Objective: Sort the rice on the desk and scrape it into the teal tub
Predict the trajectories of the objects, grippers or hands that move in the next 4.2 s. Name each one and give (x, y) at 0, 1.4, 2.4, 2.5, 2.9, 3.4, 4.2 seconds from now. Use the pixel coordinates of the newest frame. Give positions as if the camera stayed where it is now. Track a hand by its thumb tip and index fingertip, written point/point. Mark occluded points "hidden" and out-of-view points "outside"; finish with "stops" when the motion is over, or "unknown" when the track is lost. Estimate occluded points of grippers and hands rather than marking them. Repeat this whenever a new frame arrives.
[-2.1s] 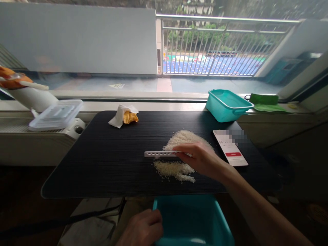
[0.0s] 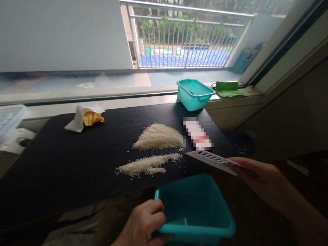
white slotted plastic scraper: (216, 161) (210, 164) (206, 178) (210, 185) (203, 156) (204, 159) (203, 173)
teal plastic tub: (193, 207) (189, 207) stops
left hand: (170, 229)/(160, 234) (167, 229)/(157, 235) (167, 229)/(156, 236) stops
right hand: (232, 168)/(225, 166) (227, 168)/(220, 167) (227, 181)/(218, 180) (230, 186)/(220, 184) (219, 159)/(211, 157) (217, 162)/(210, 160) (225, 178)/(216, 176)

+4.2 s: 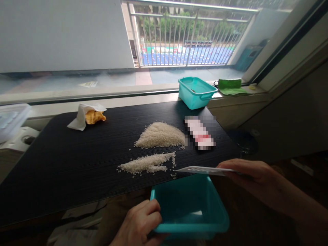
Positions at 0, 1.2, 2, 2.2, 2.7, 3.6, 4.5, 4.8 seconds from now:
white slotted plastic scraper: (205, 171) (207, 162) (204, 169) (205, 172) (202, 158) (196, 170) (193, 162) (193, 164)
teal plastic tub: (189, 206) (189, 206) (188, 206) (188, 206) (187, 206) (187, 205) (183, 207) (182, 207)
left hand: (167, 228)/(157, 234) (168, 228)/(156, 234) (167, 228)/(156, 235) (167, 230)/(155, 236) (166, 228)/(154, 235) (165, 226)/(154, 234) (162, 228)/(151, 237) (161, 229)/(150, 238)
right hand: (228, 177)/(218, 174) (221, 165)/(213, 164) (219, 171)/(212, 171) (221, 171)/(214, 172) (214, 158)/(208, 158) (212, 170)/(205, 170) (206, 164)/(200, 164) (207, 164)/(201, 164)

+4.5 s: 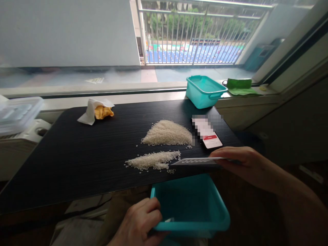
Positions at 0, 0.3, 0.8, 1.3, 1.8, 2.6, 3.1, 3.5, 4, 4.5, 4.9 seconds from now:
white slotted plastic scraper: (201, 161) (201, 163) (198, 161) (195, 161) (196, 167) (188, 165) (187, 171) (190, 167) (210, 151) (208, 161) (213, 169)
teal plastic tub: (189, 205) (188, 205) (183, 205) (182, 205) (181, 204) (180, 205) (179, 205) (178, 204) (187, 203) stops
left hand: (168, 225)/(156, 232) (167, 225)/(156, 233) (162, 224)/(151, 232) (161, 226)/(150, 234) (161, 225)/(149, 234) (159, 226)/(147, 234) (159, 225)/(147, 234) (157, 223)/(147, 233) (163, 222)/(155, 230) stops
right hand: (215, 164)/(208, 163) (216, 164)/(209, 164) (212, 162)/(206, 163) (207, 161)/(201, 161) (211, 167)/(206, 167) (202, 165)/(196, 166) (200, 166)/(193, 169) (206, 169)/(199, 171) (223, 153)/(218, 151) (224, 164)/(217, 163) (233, 175)/(223, 174)

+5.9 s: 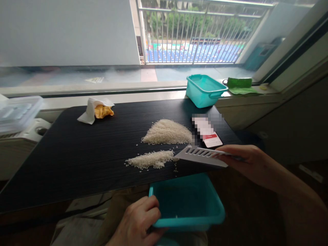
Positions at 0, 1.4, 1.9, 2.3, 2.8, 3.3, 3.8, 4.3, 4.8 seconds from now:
white slotted plastic scraper: (204, 156) (186, 159) (182, 164) (187, 166) (199, 169) (194, 167) (185, 166) (179, 166) (179, 172)
teal plastic tub: (186, 202) (181, 203) (178, 204) (178, 204) (180, 203) (179, 204) (174, 204) stops
left hand: (163, 220)/(155, 229) (160, 224)/(149, 232) (158, 225)/(147, 234) (157, 222)/(147, 232) (158, 222)/(148, 233) (157, 224)/(147, 234) (153, 226)/(142, 235) stops
right hand: (218, 158)/(212, 159) (199, 158)/(193, 158) (197, 161)/(191, 163) (203, 164)/(197, 165) (216, 169)/(210, 169) (210, 166)/(204, 166) (200, 166)/(195, 167) (193, 163)/(187, 165) (194, 169)/(188, 170)

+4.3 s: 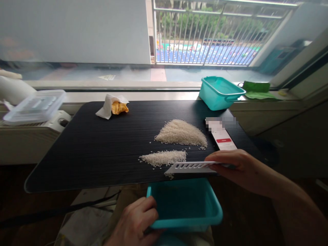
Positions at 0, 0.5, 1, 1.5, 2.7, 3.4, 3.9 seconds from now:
white slotted plastic scraper: (194, 167) (195, 173) (197, 173) (217, 150) (211, 162) (172, 152) (172, 146)
teal plastic tub: (183, 204) (183, 204) (182, 203) (192, 204) (194, 205) (188, 204) (188, 204)
left hand: (165, 224)/(153, 230) (163, 222)/(152, 230) (161, 219)/(153, 228) (171, 217)/(162, 226) (172, 219)/(163, 228) (169, 222)/(157, 226) (167, 222)/(158, 227)
right hand: (210, 165)/(202, 166) (211, 171)/(204, 172) (217, 171)/(209, 171) (231, 155)/(223, 152) (228, 166)/(218, 165) (185, 151)/(183, 155) (182, 145)/(180, 147)

